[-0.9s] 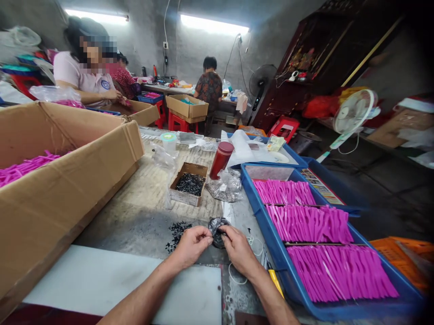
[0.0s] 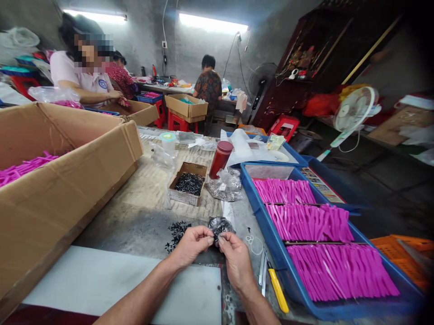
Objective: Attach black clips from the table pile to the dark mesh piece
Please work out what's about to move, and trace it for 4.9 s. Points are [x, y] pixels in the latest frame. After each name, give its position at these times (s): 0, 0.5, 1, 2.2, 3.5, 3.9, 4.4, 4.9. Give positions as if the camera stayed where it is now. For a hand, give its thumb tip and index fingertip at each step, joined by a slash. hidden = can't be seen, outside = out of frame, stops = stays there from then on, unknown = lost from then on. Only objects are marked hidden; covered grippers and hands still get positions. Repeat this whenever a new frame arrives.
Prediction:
right hand: [218, 239]/[218, 241] [217, 241]/[214, 245] [217, 244]/[213, 246] [217, 242]/[214, 247] [217, 243]/[216, 250] stops

